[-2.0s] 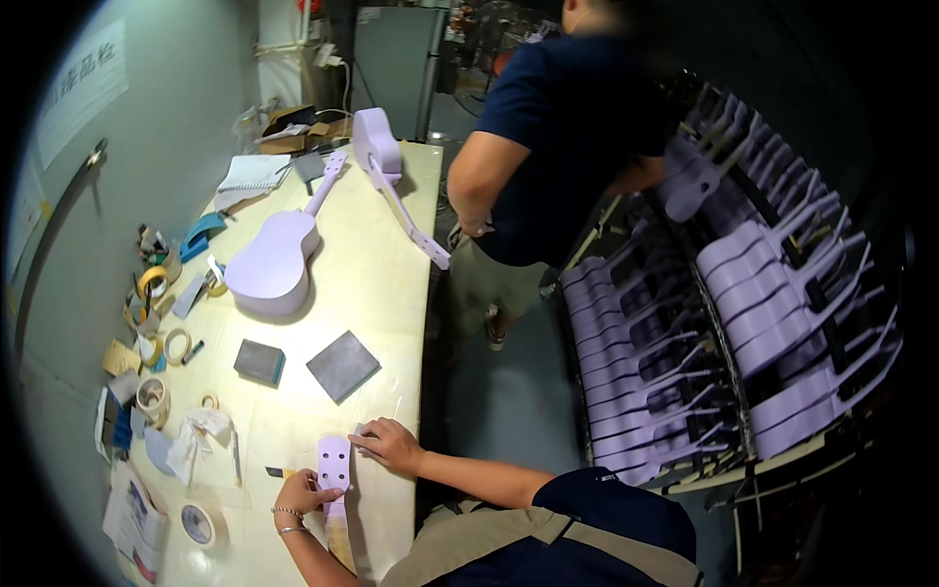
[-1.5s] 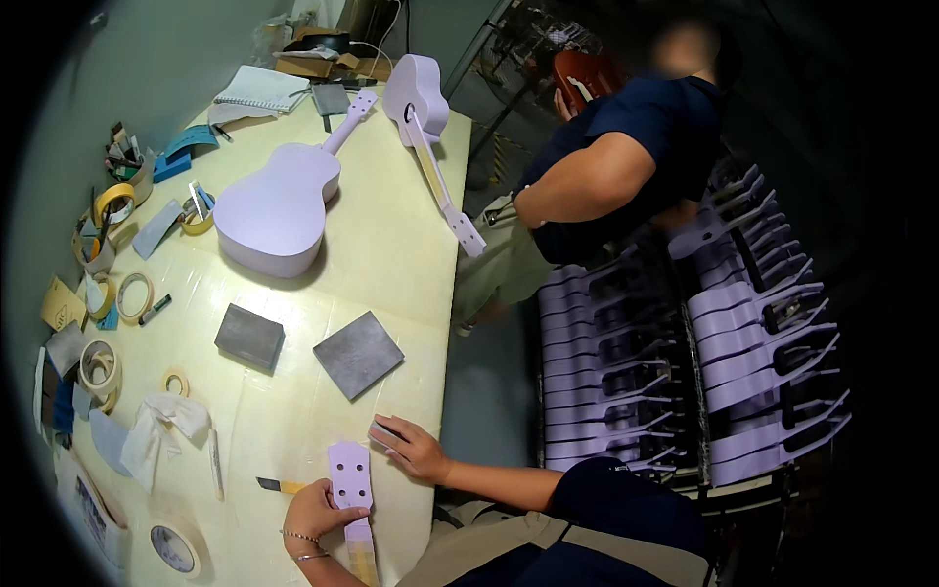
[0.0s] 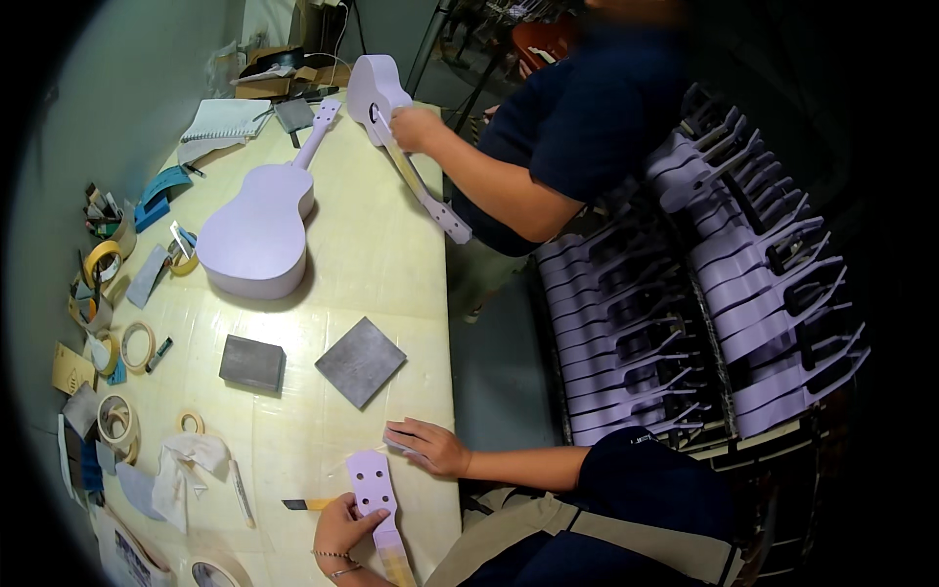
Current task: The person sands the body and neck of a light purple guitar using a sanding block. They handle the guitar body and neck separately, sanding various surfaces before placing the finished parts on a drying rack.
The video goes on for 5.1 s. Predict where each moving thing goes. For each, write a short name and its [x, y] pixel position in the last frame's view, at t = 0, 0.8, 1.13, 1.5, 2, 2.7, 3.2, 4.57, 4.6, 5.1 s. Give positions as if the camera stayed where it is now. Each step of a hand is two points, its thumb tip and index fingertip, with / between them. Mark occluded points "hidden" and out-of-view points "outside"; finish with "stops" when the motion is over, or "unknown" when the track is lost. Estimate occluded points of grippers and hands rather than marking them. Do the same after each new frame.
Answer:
small gray sanding pad: [401, 442] [390, 435] [385, 439] [394, 439] [396, 436] [390, 437] [386, 437] [389, 478] [388, 487] [390, 496]
left hand: [384, 512]/[370, 510] [376, 514]/[358, 501] [373, 507]/[358, 501] [378, 510]/[359, 503] [377, 504]/[361, 504] [367, 498]/[355, 505] [372, 514]/[355, 500] [360, 485]/[361, 505] [356, 483]/[360, 503] [348, 474]/[355, 494]
right hand: [406, 454]/[388, 433] [396, 448]/[380, 428] [394, 446]/[380, 427] [398, 449]/[385, 429] [400, 448]/[385, 428] [395, 450]/[380, 431] [392, 450]/[377, 431] [405, 488]/[381, 477] [406, 500]/[379, 490] [407, 519]/[380, 509]

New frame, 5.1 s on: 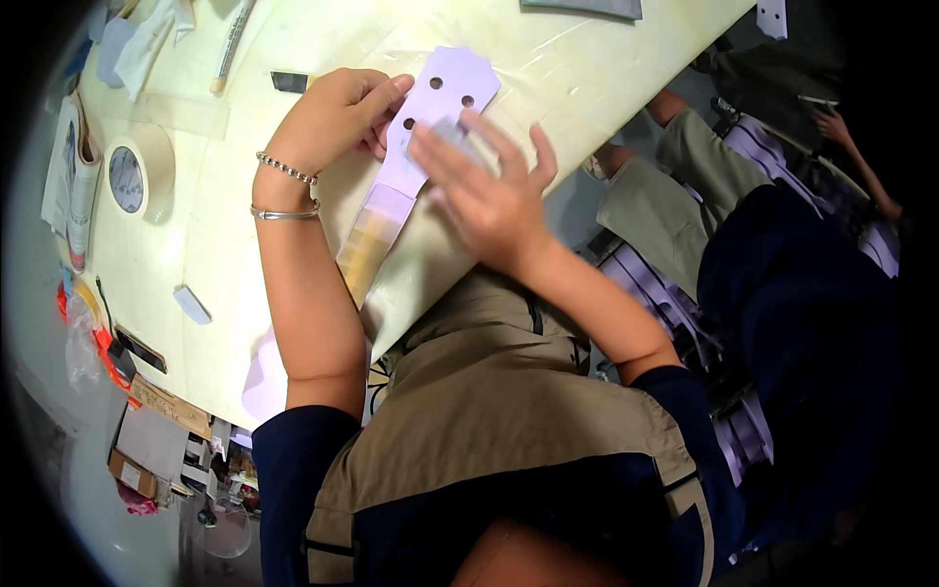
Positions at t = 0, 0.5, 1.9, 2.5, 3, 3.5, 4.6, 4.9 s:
small gray sanding pad: [443, 147] [465, 130] [452, 143] [459, 122] [462, 134] [440, 162] [454, 124] [444, 115]
left hand: [415, 75]/[398, 112] [418, 74]/[400, 113] [430, 70]/[394, 111] [424, 63]/[397, 109] [424, 64]/[397, 110] [426, 48]/[402, 108] [409, 33]/[397, 112] [407, 29]/[402, 114]
right hand: [434, 192]/[414, 153] [461, 166]/[438, 127] [445, 180]/[411, 149] [443, 172]/[423, 132] [463, 168]/[445, 124] [436, 212]/[413, 163] [452, 165]/[427, 121] [439, 161]/[425, 112]

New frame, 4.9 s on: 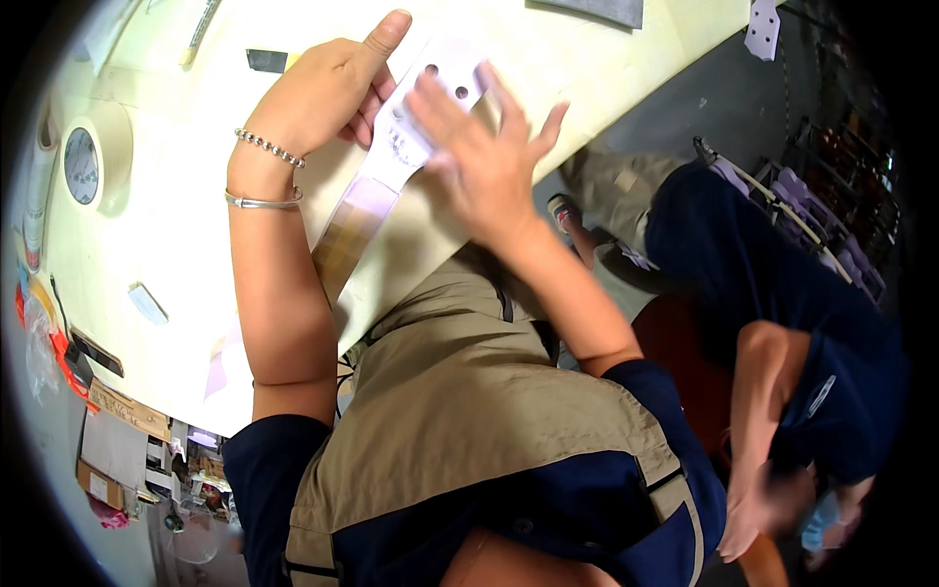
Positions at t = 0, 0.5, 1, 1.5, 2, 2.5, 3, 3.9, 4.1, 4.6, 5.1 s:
light purple ukulele: [349, 235] [348, 236] [345, 236] [336, 239] [334, 246] [336, 238] [332, 238] [345, 233] stops
small gray sanding pad: [427, 106] [431, 103] [464, 88] [413, 110] [436, 70] hidden hidden hidden hidden hidden hidden
large gray sanding sponge with blue edge: [590, 9] [590, 9] [590, 9] hidden hidden hidden hidden [499, 82] [495, 100] [455, 100] [423, 106]
left hand: [404, 12]/[381, 102] [407, 13]/[377, 107] [404, 13]/[377, 97] [384, 14]/[367, 100] outside/[350, 99] [397, 137]/[364, 140] [372, 41]/[358, 93] [400, 132]/[385, 130] [357, 26]/[354, 68] [362, 21]/[356, 59] [361, 22]/[357, 58]
right hand: [417, 154]/[408, 102] [413, 146]/[407, 95] [445, 140]/[441, 87] [415, 154]/[410, 104] [418, 117]/[399, 76] [423, 158]/[420, 106] [399, 217]/[393, 161] [480, 149]/[466, 37] [460, 166]/[437, 68] [444, 162]/[402, 98] [428, 163]/[368, 118]

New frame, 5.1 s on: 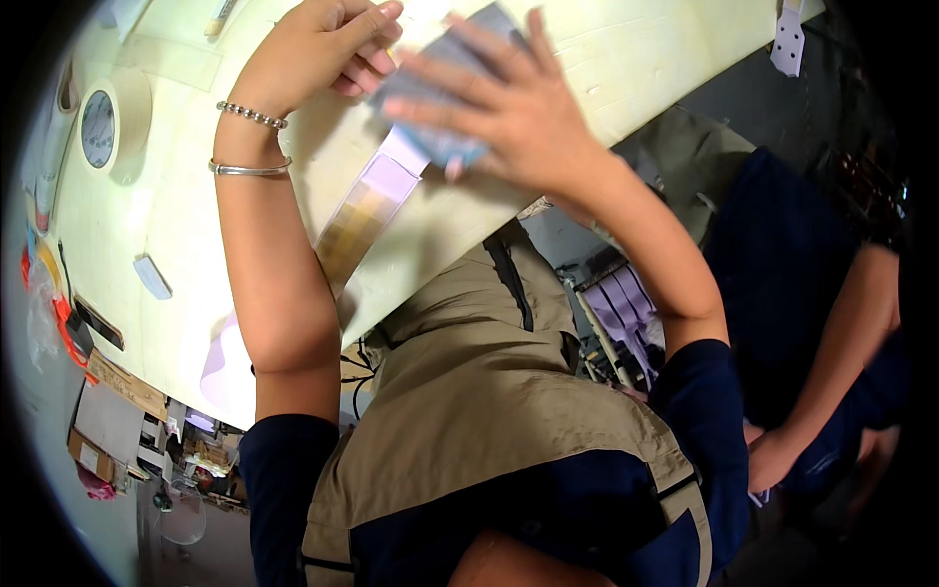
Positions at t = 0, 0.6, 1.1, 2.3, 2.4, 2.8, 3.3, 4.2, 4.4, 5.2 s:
light purple ukulele: [359, 219] [359, 219] [359, 219] [178, 473] [176, 465] [178, 442] [127, 439] [322, 175] [338, 187] [343, 210]
large gray sanding sponge with blue edge: [455, 88] [524, 70] outside outside outside outside outside outside outside [493, 146]
left hand: [396, 4]/[388, 41] [392, 2]/[384, 40] [369, 85]/[332, 92] unknown
right hand: [454, 151]/[397, 98] [498, 132]/[462, 72] [549, 33]/outside [473, 66]/[359, 50] [473, 75]/[364, 49] [481, 53]/[387, 27] [410, 106]/[354, 51] [561, 37]/outside [524, 9]/outside [431, 181]/[499, 103]

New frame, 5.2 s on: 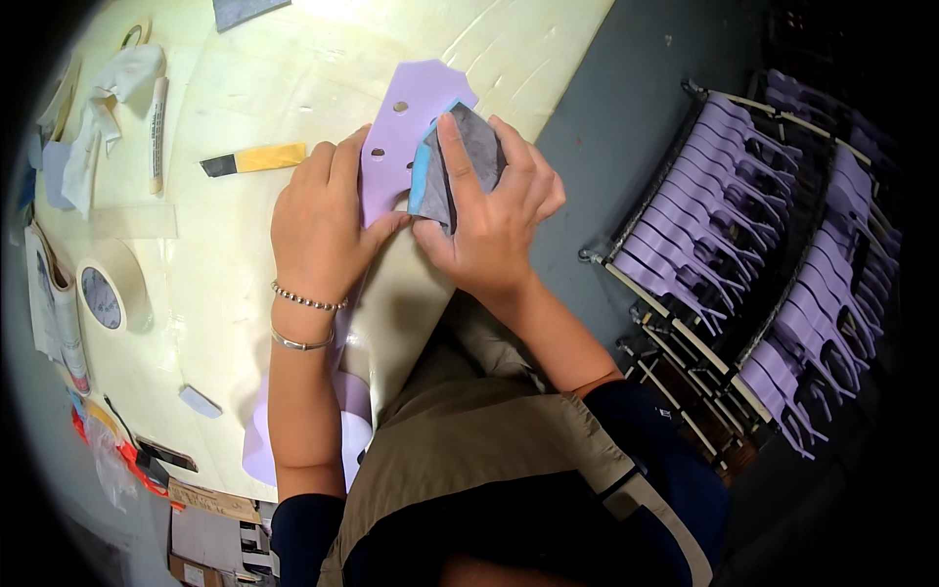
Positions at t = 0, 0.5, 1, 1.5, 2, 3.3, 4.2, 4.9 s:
large gray sanding sponge with blue edge: [453, 164] [458, 142] [487, 120] [448, 116] [451, 145] [448, 167] [454, 167] [445, 141]
left hand: [396, 215]/[370, 132] [390, 207]/[369, 108] [386, 208]/[367, 112] [388, 203]/[370, 107] [389, 203]/[370, 108] [370, 203]/[370, 107] [377, 202]/[372, 107] [380, 202]/[376, 108]
right hand: [417, 217]/[443, 125] [420, 203]/[450, 103] [461, 176]/[479, 80] [422, 185]/[450, 83] [438, 199]/[451, 105] [449, 110]/[476, 114] [451, 104]/[472, 104] [444, 96]/[467, 92]

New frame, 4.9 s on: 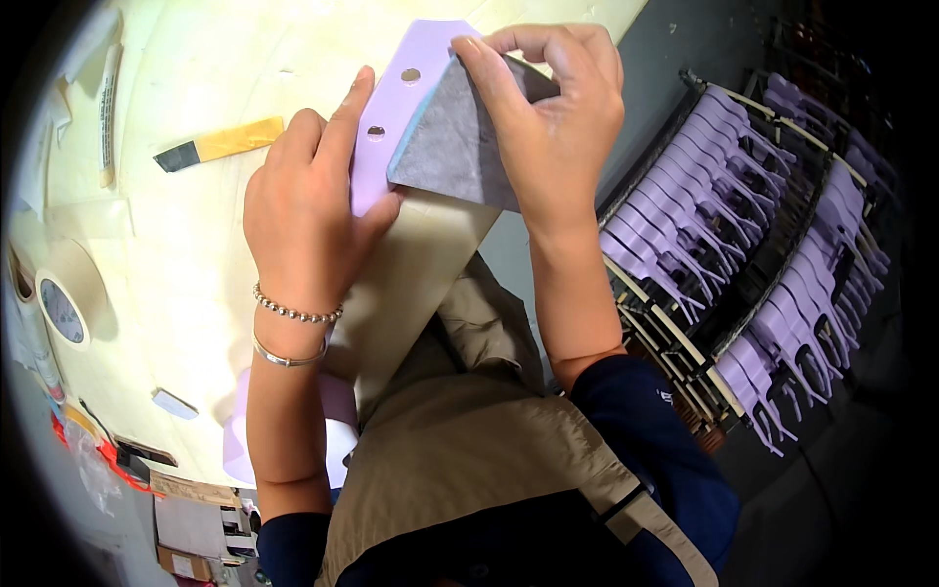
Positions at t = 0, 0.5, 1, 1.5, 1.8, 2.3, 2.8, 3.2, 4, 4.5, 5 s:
large gray sanding sponge with blue edge: [465, 135] [459, 142] [482, 194] [476, 161] [486, 144] [460, 159] [461, 121] [496, 144] [484, 190] [476, 160] [535, 214]
right hand: [466, 78]/[494, 75] [460, 72]/[488, 75] [479, 119]/[503, 125] [480, 89]/[505, 99] [492, 78]/[520, 85] [459, 79]/[488, 86] [452, 51]/[491, 59] [518, 49]/[550, 68] [486, 112]/[522, 131] [485, 75]/[526, 93] [540, 126]/[554, 139]

